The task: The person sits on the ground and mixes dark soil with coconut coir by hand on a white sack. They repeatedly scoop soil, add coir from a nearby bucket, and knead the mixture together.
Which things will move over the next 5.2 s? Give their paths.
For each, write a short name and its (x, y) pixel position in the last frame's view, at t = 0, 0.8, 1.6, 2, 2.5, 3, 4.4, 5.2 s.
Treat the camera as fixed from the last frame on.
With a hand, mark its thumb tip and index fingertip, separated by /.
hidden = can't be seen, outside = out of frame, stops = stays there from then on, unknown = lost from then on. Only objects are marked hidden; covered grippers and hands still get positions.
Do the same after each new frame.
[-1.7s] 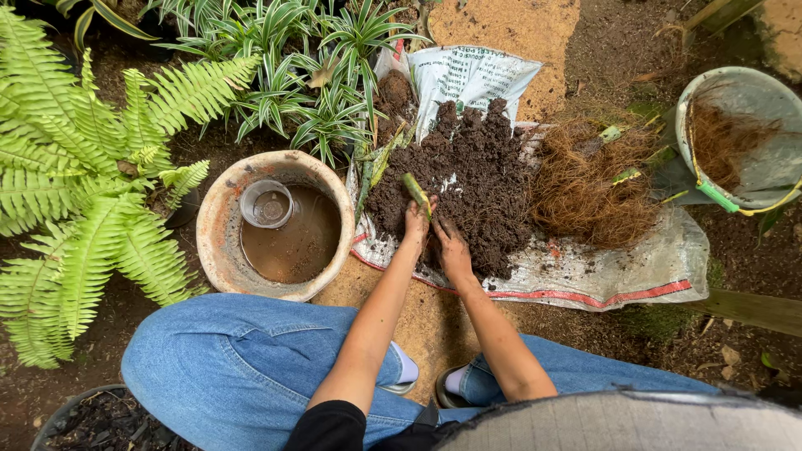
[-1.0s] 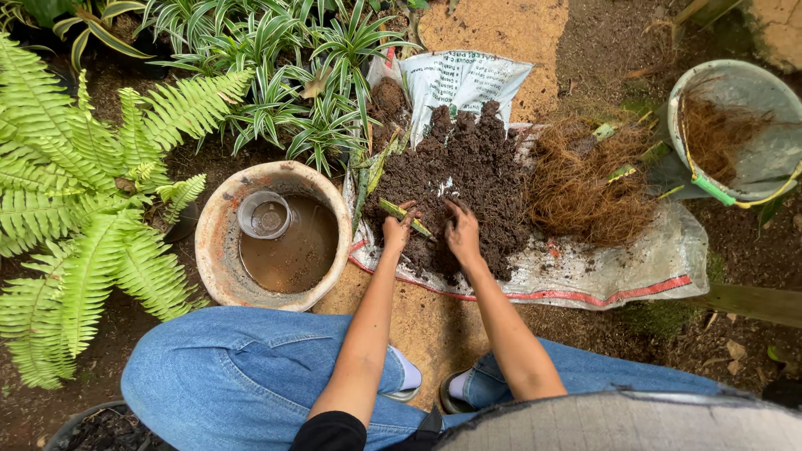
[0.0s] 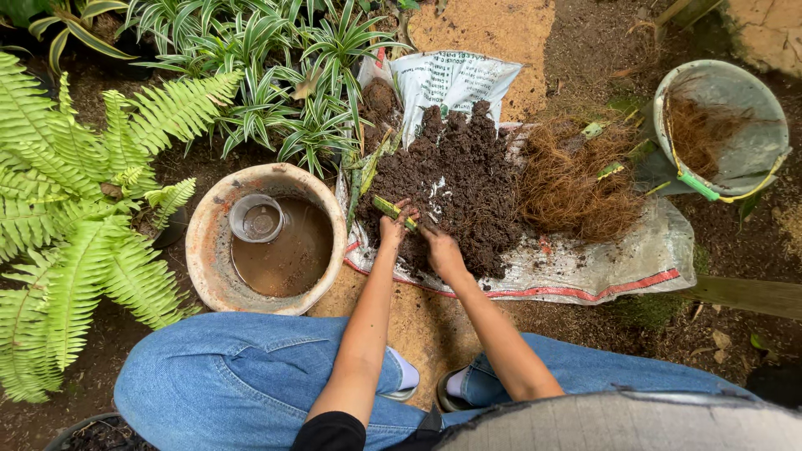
snake plant cutting with soil ball: (396, 214) (394, 215) (435, 197) (432, 197) (437, 198) (435, 198) (424, 196) (425, 195)
left hand: (407, 205)/(410, 195) (406, 205)/(409, 196) (430, 224)/(428, 209) (420, 220)/(429, 213) (419, 214)/(427, 211) (423, 221)/(430, 210) (428, 212)/(429, 226) (411, 202)/(416, 221)
right hand: (439, 248)/(420, 225) (419, 246)/(416, 221) (439, 217)/(441, 206) (433, 231)/(433, 215) (441, 240)/(431, 213) (436, 239)/(430, 224) (429, 238)/(430, 217) (436, 243)/(423, 222)

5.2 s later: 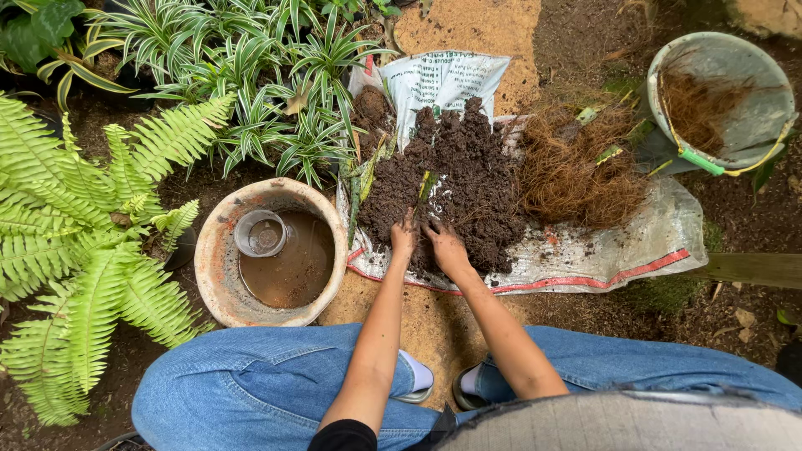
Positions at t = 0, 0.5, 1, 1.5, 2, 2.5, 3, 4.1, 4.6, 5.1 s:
snake plant cutting with soil ball: (422, 197) (396, 194) (401, 200) (409, 200) (398, 200) (402, 199) (404, 197) (392, 202) (389, 207) (396, 209)
left hand: (409, 205)/(417, 224) (399, 206)/(411, 200) (399, 208)/(413, 208) (417, 210)/(421, 204) (406, 211)/(405, 218) (392, 205)/(412, 208) (406, 204)/(422, 201) (399, 205)/(399, 221) (388, 209)/(409, 206) (405, 209)/(416, 205)
right hand: (439, 243)/(424, 224) (434, 237)/(434, 236) (439, 218)/(436, 213) (425, 245)/(417, 234) (448, 228)/(449, 222) (437, 243)/(435, 235) (425, 215)/(423, 211) (425, 207)/(414, 188) (426, 208)/(426, 203) (422, 242)/(410, 230)

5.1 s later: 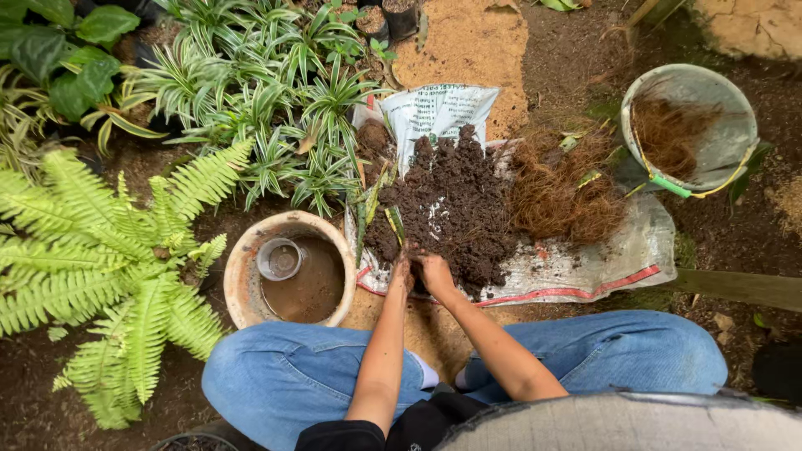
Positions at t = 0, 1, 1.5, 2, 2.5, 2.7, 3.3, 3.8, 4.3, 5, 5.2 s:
snake plant cutting with soil ball: (399, 233) (402, 218) (424, 214) (405, 218) (400, 227) (397, 233) (384, 225) (398, 221) stops
left hand: (406, 233)/(417, 228) (401, 224)/(414, 220) (412, 224)/(420, 223) (421, 222)/(428, 218) (427, 227)/(423, 226) (425, 233)/(419, 225) (398, 229)/(408, 223) (399, 225)/(412, 225) (403, 231)/(410, 225) (392, 227)/(403, 239) (397, 225)/(408, 230)
right hand: (423, 262)/(411, 252) (425, 243)/(426, 227) (438, 237)/(441, 232) (425, 241)/(426, 231) (427, 256)/(425, 239) (431, 245)/(429, 234) (420, 235)/(417, 233) (427, 246)/(424, 233) (415, 264)/(410, 253) (425, 242)/(422, 228) (418, 251)/(418, 244)

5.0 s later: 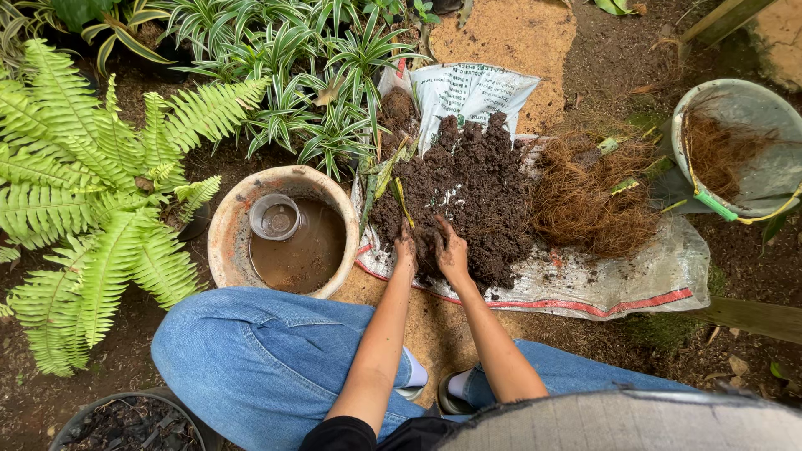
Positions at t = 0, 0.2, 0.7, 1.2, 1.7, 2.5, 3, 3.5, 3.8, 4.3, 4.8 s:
left hand: (404, 213)/(412, 228) (410, 212)/(418, 220) (419, 217)/(415, 214) (414, 214)/(420, 221) (407, 209)/(413, 223) (409, 206)/(424, 204) (402, 209)/(415, 218) (400, 208)/(420, 215) (407, 207)/(426, 210) (404, 213)/(422, 216) (401, 214)/(416, 219)
right hand: (437, 234)/(436, 218) (427, 242)/(428, 235) (465, 224)/(463, 212) (464, 228)/(463, 229) (456, 238)/(440, 224) (437, 231)/(427, 218) (424, 241)/(426, 229) (434, 234)/(432, 227) (436, 230)/(433, 222) (422, 245)/(424, 227) (421, 251)/(417, 240)

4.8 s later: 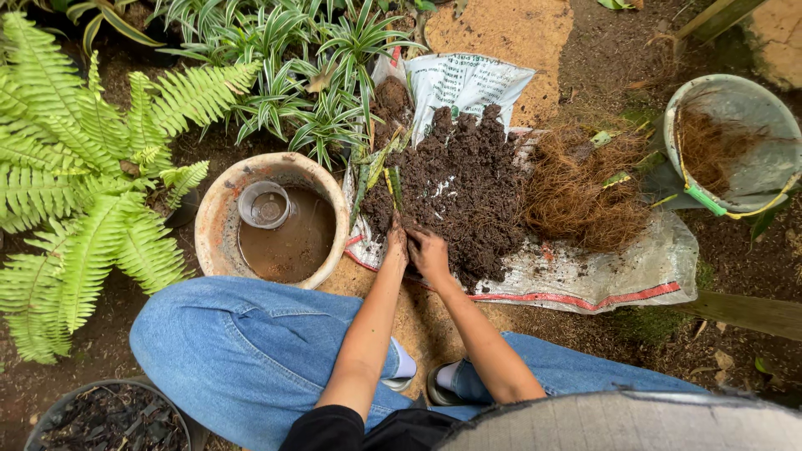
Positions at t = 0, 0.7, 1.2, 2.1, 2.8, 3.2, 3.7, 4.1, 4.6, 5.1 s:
snake plant cutting with soil ball: (396, 195) (396, 193) (398, 196) (400, 193) (399, 196) (406, 197) (423, 192) (422, 195) (422, 198) (406, 190)
left hand: (394, 204)/(408, 210) (389, 200)/(401, 208) (388, 203)/(414, 206) (400, 207)/(419, 210) (391, 210)/(417, 216) (397, 208)/(408, 226) (417, 205)/(423, 208) (416, 211)/(419, 212) (407, 210)/(414, 205) (408, 204)/(416, 199)
right hand: (413, 242)/(409, 231) (428, 230)/(423, 220) (427, 223)/(430, 208) (415, 245)/(411, 231) (415, 245)/(415, 237) (427, 232)/(431, 220) (434, 226)/(434, 217) (438, 226)/(434, 215) (431, 228)/(430, 220) (463, 211)/(461, 204)

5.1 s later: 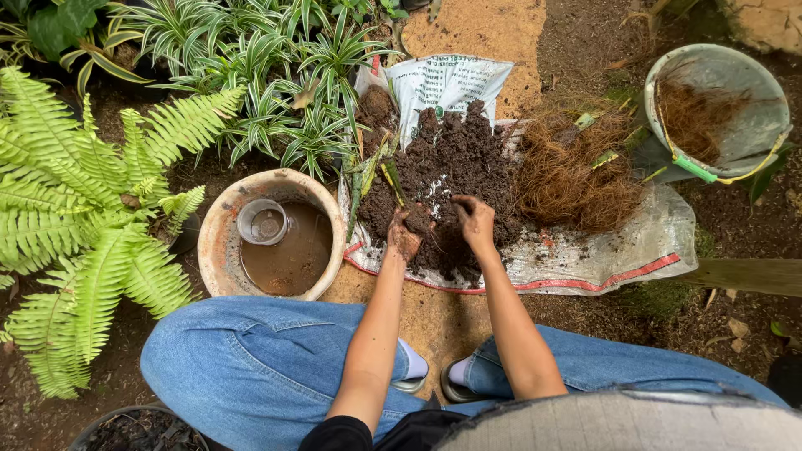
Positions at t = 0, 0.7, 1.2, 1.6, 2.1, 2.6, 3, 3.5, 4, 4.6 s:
snake plant cutting with soil ball: (400, 193) (396, 193) (397, 193) (387, 191) (397, 195) (394, 196) (393, 198) (403, 192) (403, 189) (382, 223)
left hand: (403, 206)/(411, 201) (397, 205)/(414, 208) (396, 207)/(406, 215) (409, 206)/(394, 196) (397, 204)/(413, 206) (397, 209)/(413, 209) (392, 206)/(409, 208) (403, 204)/(418, 207) (416, 203)/(422, 208) (393, 210)/(407, 215)
right hand: (456, 205)/(454, 199) (419, 234)/(418, 216) (432, 234)/(435, 220) (434, 236)/(434, 233) (446, 208)/(446, 197) (429, 240)/(414, 217) (416, 242)/(415, 232) (424, 223)/(425, 215) (431, 225)/(432, 218) (418, 249)/(418, 223)

